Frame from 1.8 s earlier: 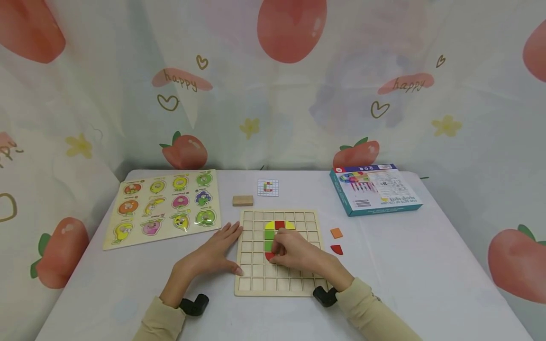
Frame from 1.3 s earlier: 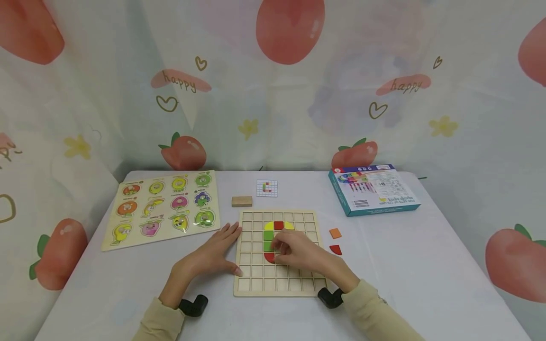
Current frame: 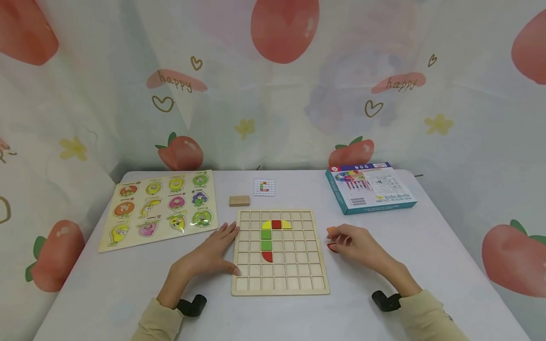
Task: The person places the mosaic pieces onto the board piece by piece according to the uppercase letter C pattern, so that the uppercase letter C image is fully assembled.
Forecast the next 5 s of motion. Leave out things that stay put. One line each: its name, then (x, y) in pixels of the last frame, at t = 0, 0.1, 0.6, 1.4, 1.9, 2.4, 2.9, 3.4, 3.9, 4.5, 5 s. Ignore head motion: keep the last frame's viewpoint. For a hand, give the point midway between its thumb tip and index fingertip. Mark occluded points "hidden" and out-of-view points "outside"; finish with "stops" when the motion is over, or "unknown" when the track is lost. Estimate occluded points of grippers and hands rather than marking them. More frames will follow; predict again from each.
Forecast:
orange square mosaic tile: (331, 230) (331, 230) (331, 230) (332, 231) (332, 231) (331, 232) (323, 234) (306, 242) (292, 245) (281, 253) (278, 256)
right hand: (340, 242) (343, 241) (343, 245) (344, 235) (341, 231) (343, 229) (333, 230) (317, 240) (305, 244) (293, 253) (289, 256)

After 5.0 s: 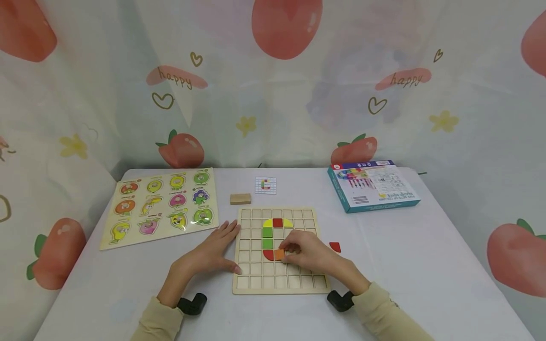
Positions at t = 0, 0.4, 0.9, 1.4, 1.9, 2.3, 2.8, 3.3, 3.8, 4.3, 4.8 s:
red quarter-circle mosaic tile: (335, 246) (335, 246) (335, 246) (335, 245) (335, 245) (334, 245) (333, 246) (324, 247) (312, 250) (297, 255) (290, 255)
right hand: (290, 255) (291, 255) (309, 252) (330, 248) (341, 244) (345, 245) (341, 247) (333, 246) (323, 246) (306, 250) (299, 253)

